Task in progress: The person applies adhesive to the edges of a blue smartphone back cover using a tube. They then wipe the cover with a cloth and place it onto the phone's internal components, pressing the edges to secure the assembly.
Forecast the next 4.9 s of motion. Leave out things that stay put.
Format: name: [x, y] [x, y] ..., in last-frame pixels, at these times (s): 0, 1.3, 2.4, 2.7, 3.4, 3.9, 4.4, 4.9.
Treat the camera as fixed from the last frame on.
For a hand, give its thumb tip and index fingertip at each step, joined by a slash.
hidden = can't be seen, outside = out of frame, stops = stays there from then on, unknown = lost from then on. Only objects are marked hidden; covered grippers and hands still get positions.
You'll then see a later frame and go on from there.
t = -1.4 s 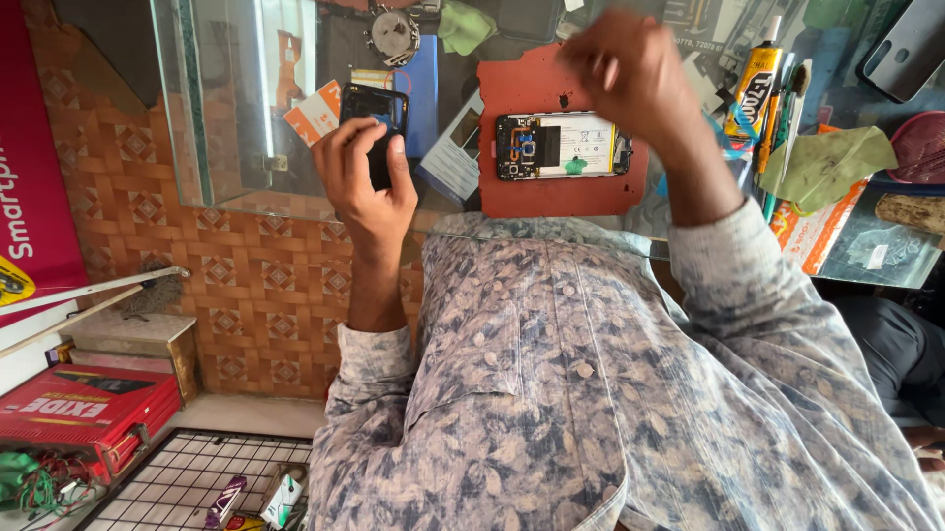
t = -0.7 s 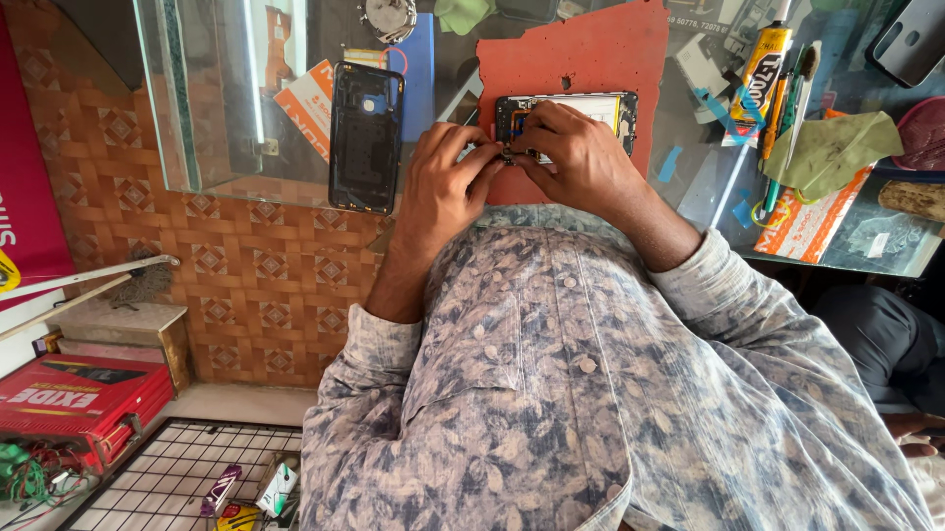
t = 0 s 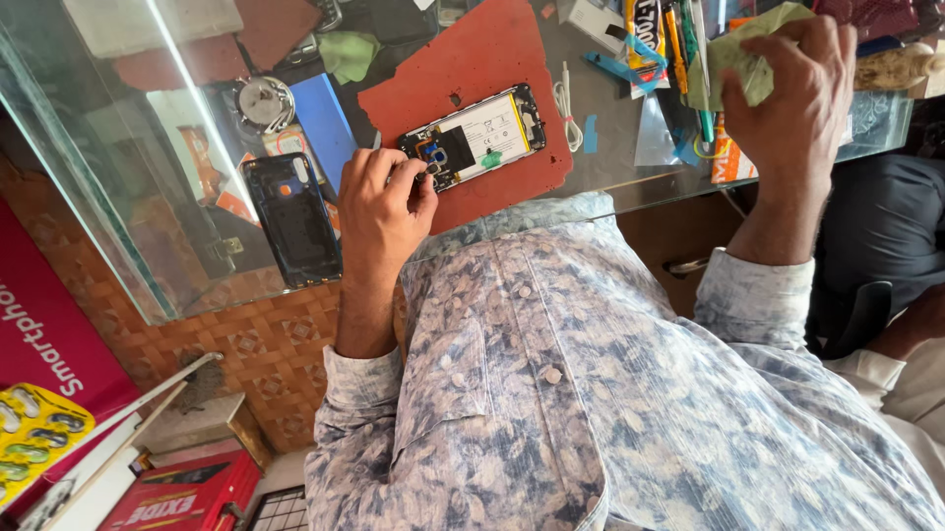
green cleaning cloth: [746, 59] hidden [588, 172] [589, 172] [582, 200] [579, 191] [598, 186] [590, 191]
left hand: [427, 178]/[419, 169] [466, 115]/[452, 118] [553, 204]/[552, 176] [562, 170]/[558, 163] [557, 160]/[564, 159] [541, 153]/[548, 140] [557, 166]/[566, 156] [554, 163]/[556, 144]

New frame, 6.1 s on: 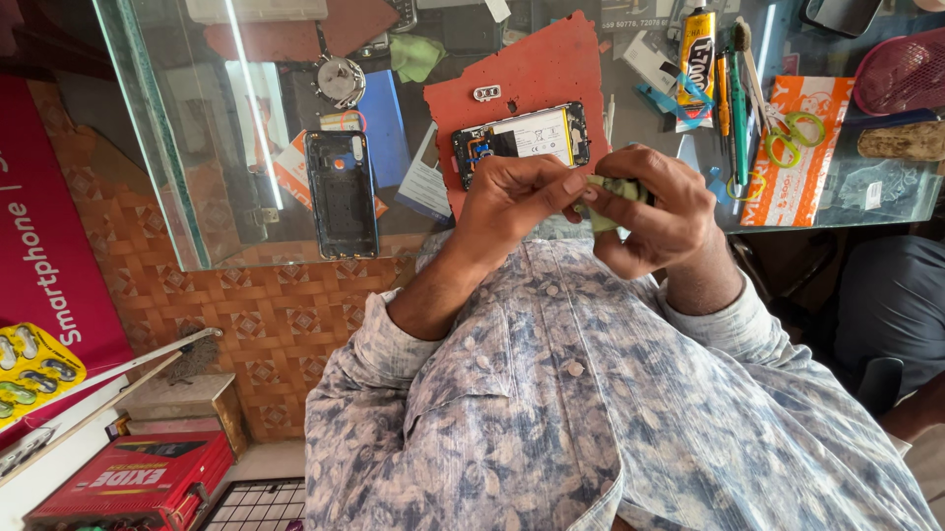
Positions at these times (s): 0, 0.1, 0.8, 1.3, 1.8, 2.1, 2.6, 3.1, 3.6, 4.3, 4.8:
green cleaning cloth: [610, 199] [609, 194] [599, 199] [566, 184] [494, 171] [482, 173] [488, 172] [487, 176] [510, 166] [505, 173] [542, 142]
left hand: [569, 182]/[585, 187] [572, 181]/[587, 186] [550, 177]/[564, 179] [520, 186]/[528, 173] [467, 183]/[425, 131] [467, 171]/[430, 123] [472, 173]/[432, 122] [474, 174]/[434, 123] [476, 174]/[434, 122] [477, 173]/[435, 124] [465, 161]/[436, 119]
right hand: [597, 215]/[587, 189] [582, 217]/[588, 185] [577, 195]/[571, 171] [538, 193]/[543, 173] [474, 172]/[472, 156] [462, 173]/[457, 157] [468, 172]/[463, 155] [469, 175]/[465, 158] [489, 166]/[484, 151] [484, 169]/[482, 155] [512, 136]/[510, 126]

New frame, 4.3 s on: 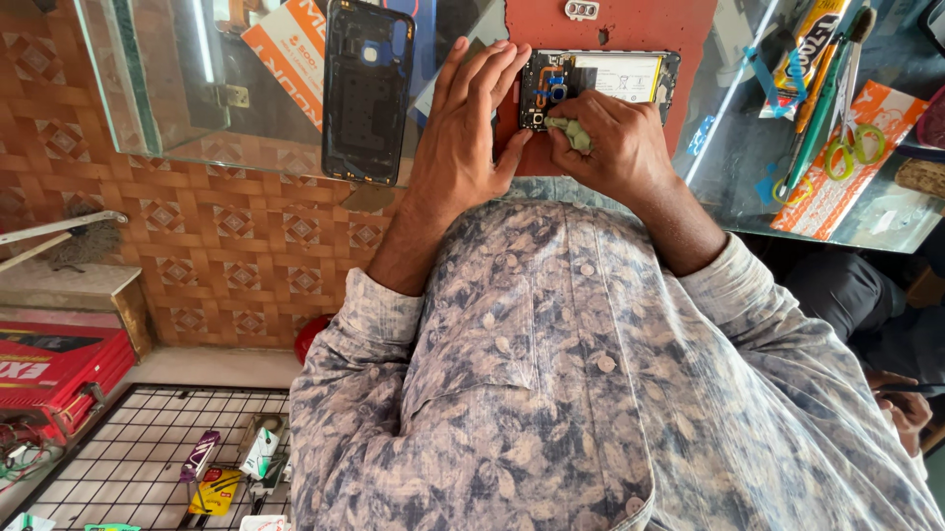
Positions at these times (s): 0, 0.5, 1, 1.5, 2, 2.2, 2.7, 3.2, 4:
green cleaning cloth: [571, 133] [626, 108] [687, 103] [702, 119] [706, 223] [752, 214] [774, 219] [731, 228] [713, 240]
small camera lens bracket: [580, 10] [580, 10] [594, 52] [611, 102] [660, 139] [673, 157] [678, 181] [657, 183] [686, 194]
left hand: [530, 124]/[510, 50] [527, 107]/[517, 44] [565, 27]/[569, 20] [595, 109]/[625, 66] [631, 156]/[659, 118] [640, 171]/[671, 134] [643, 190]/[676, 154] [638, 200]/[675, 164] [654, 205]/[689, 191]
right hand: [547, 122]/[551, 104] [592, 91]/[595, 78] [664, 88]/[674, 82] [674, 106]/[685, 93] [673, 194]/[701, 183] [706, 187]/[731, 170] [725, 206]/[737, 183] [684, 206]/[715, 184] [670, 207]/[705, 192]

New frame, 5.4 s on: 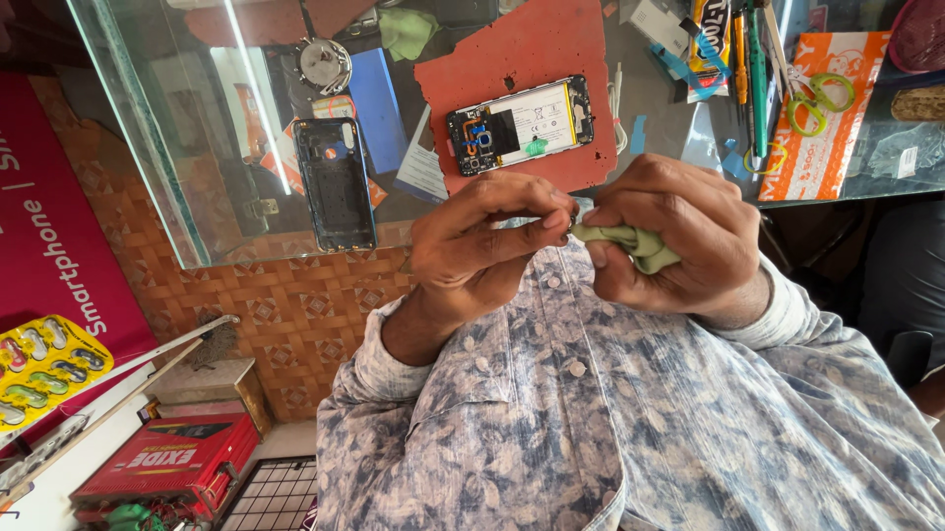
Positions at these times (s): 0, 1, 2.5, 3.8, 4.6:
green cleaning cloth: [635, 243] [624, 239] [680, 221] [742, 67] [742, 67]
small camera lens bracket: [570, 223] [572, 215] [578, 231] [504, 145] [487, 149]
left hand: [559, 232]/[564, 221] [563, 225]/[567, 218] [563, 235]/[568, 223] [477, 154]/[485, 139] [476, 158]/[483, 150]
right hand: [587, 225]/[605, 201] [584, 215]/[599, 197] [641, 186]/[667, 168] [518, 158]/[519, 136] [500, 168]/[499, 142]

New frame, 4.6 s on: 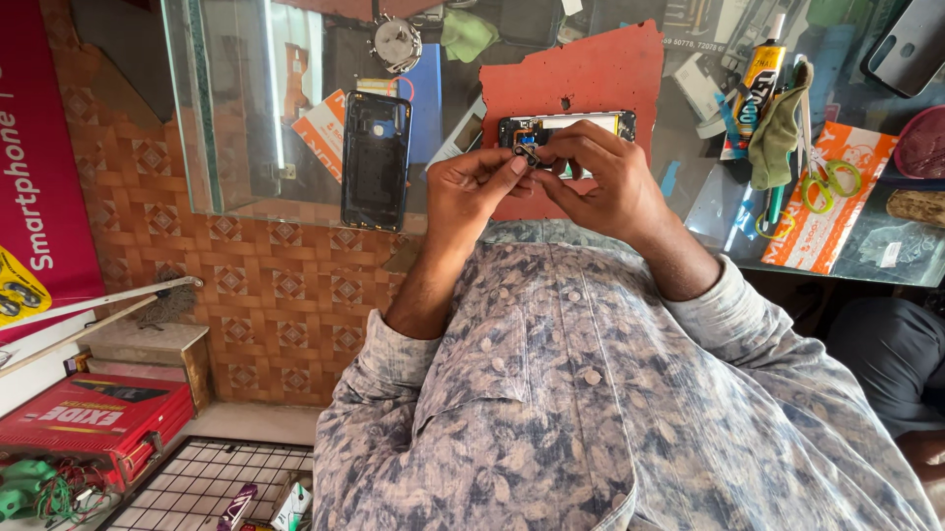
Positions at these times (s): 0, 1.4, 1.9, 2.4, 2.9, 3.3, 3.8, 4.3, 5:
blue phone back cover: [375, 161] [375, 161] [375, 161] [375, 161] [389, 164] [507, 155] [583, 114] [559, 138] [593, 107]
left hand: [514, 162]/[520, 155] [509, 174]/[505, 164] [511, 178]/[505, 164] [394, 140]/[360, 117] [395, 154]/[378, 146] [493, 159]/[485, 135] [475, 150]/[450, 97] [516, 194]/[498, 120] [523, 191]/[492, 102]
right hand: [540, 174]/[546, 149] [518, 171]/[520, 160] [529, 170]/[529, 156] [596, 155]/[597, 148] [591, 167]/[591, 163] [591, 160]/[513, 148] [584, 174]/[585, 112] [569, 184]/[551, 144] [589, 163]/[593, 113]

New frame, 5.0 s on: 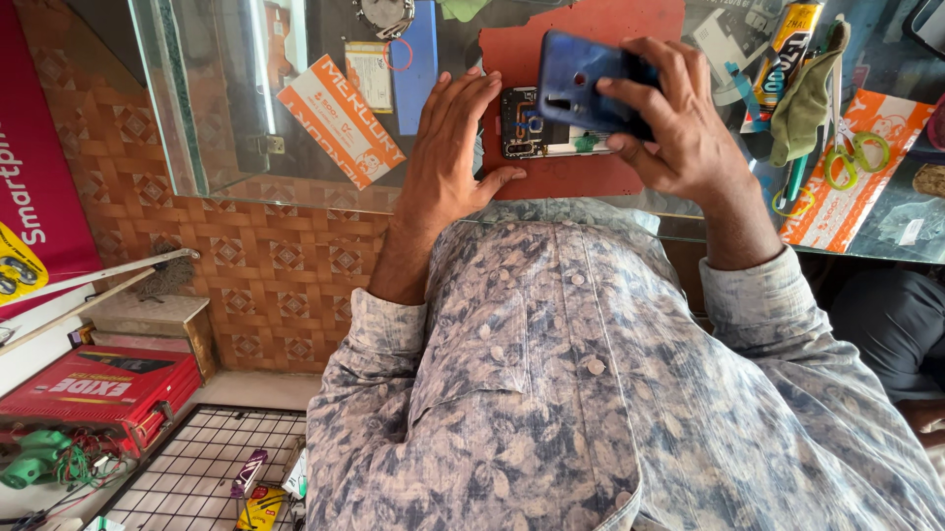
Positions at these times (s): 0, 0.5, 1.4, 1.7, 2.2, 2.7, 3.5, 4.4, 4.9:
blue phone back cover: [605, 89] [572, 124] [566, 120] [566, 122] [563, 121] [577, 121] [589, 124] [598, 122] [590, 117]
opened smartphone body: [549, 136] [549, 136] hidden hidden hidden hidden hidden [596, 127] [588, 122]
left hand: [527, 177]/[494, 80] [524, 177]/[500, 87] [526, 171]/[510, 105] [527, 166]/[510, 108] [527, 166]/[522, 111] [528, 165]/[527, 111] [525, 160]/[534, 101] [540, 132]/[546, 104] [525, 133]/[535, 104]
right hand: [599, 147]/[605, 92] [576, 177]/[564, 132] [571, 170]/[557, 128] [569, 169]/[555, 127] [563, 173]/[553, 109] [595, 160]/[600, 121] [602, 172]/[618, 89] [632, 143]/[631, 108] [622, 129]/[629, 105]

